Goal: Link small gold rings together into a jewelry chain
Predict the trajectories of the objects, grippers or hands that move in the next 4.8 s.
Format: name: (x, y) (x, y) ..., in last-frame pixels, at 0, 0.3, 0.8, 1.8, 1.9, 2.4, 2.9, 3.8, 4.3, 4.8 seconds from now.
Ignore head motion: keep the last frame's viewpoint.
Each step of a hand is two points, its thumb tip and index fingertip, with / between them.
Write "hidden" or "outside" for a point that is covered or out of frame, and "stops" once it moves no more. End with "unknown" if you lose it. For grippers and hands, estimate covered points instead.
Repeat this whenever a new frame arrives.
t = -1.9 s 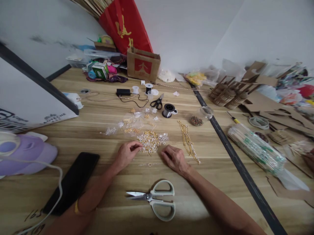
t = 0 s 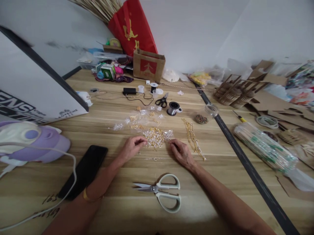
left hand: (147, 143)/(148, 144) (141, 148)/(144, 150) (137, 152)/(137, 155) (149, 143)/(150, 146) (149, 142)/(150, 145) (156, 142)/(157, 144) (153, 140)/(155, 143) (152, 139)/(152, 137) (152, 136)/(150, 138) (152, 137)/(150, 135)

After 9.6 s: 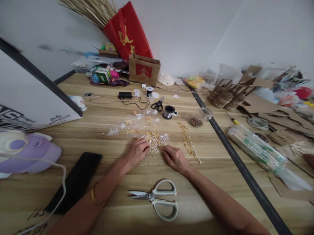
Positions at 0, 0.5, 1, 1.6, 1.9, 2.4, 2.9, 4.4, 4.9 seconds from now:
right hand: (164, 153)/(161, 153) (164, 153)/(161, 153) (164, 153)/(161, 153) (164, 153)/(161, 153) (164, 153)/(161, 153) (164, 152)/(161, 153) (164, 153)/(161, 154) (161, 146)/(156, 145) (161, 146)/(157, 145)

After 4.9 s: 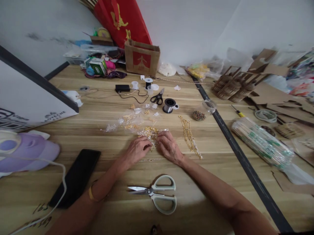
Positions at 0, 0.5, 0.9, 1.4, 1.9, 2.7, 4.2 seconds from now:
left hand: (150, 146)/(152, 148) (153, 147)/(154, 150) (149, 139)/(150, 142) (146, 137)/(147, 139) (144, 135)/(145, 136) (146, 137)/(147, 138) (150, 139)/(150, 142)
right hand: (160, 142)/(156, 142) (162, 139)/(158, 139) (169, 139)/(164, 139) (171, 135)/(171, 136) (173, 128)/(170, 127) (162, 137)/(162, 138) (162, 143)/(162, 146)

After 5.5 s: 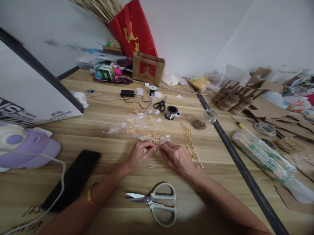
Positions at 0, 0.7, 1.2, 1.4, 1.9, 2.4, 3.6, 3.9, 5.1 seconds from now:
left hand: (157, 148)/(155, 152) (151, 152)/(152, 153) (153, 151)/(155, 154) (151, 149)/(152, 151) (148, 156)/(150, 158) (147, 154)/(149, 158) (153, 149)/(153, 151) stops

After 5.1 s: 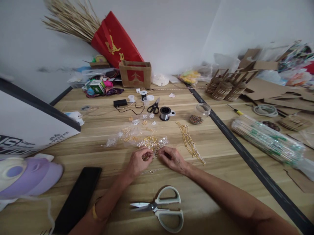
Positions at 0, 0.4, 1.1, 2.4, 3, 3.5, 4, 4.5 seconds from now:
left hand: (152, 156)/(153, 156) (154, 155)/(153, 154) (156, 158)/(156, 157) (156, 158)/(156, 156) (156, 159)/(156, 157) (159, 160)/(157, 157) (157, 157)/(156, 160) (156, 157)/(156, 158)
right hand: (161, 155)/(159, 156) (161, 156)/(161, 159) (161, 160)/(160, 162) (160, 161)/(160, 163) (160, 161)/(160, 163) (159, 159)/(159, 161) (159, 159)/(159, 161) (159, 162)/(157, 154)

